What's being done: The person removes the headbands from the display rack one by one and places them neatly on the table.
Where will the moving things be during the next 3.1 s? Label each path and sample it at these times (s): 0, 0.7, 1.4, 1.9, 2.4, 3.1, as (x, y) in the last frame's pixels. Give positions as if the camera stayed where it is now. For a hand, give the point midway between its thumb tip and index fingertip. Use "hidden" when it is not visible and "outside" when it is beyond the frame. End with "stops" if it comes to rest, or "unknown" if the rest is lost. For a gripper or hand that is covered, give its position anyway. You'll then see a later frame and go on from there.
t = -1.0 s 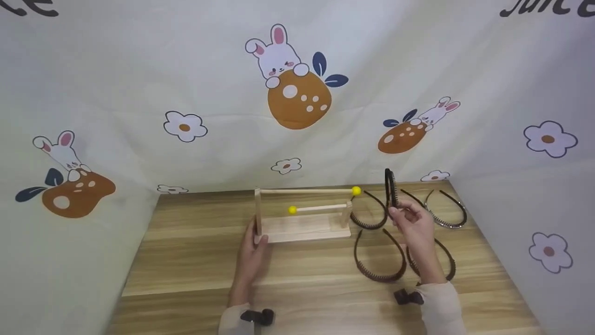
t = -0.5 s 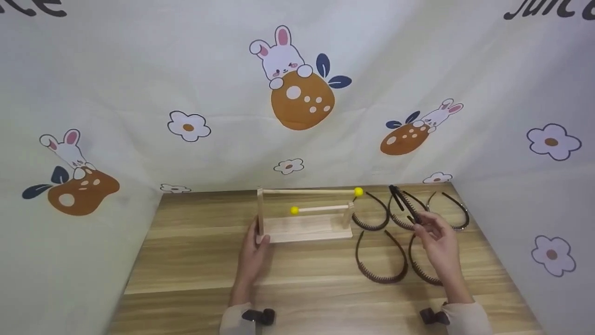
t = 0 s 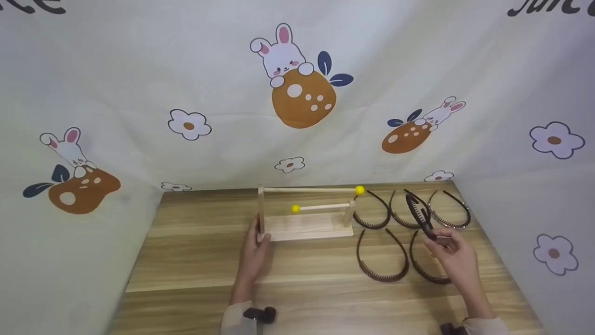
black toothed headband: (420, 216) (453, 242) (478, 263) stops
right hand: (425, 240) (461, 266) (488, 278) (493, 281) (500, 276) (498, 272)

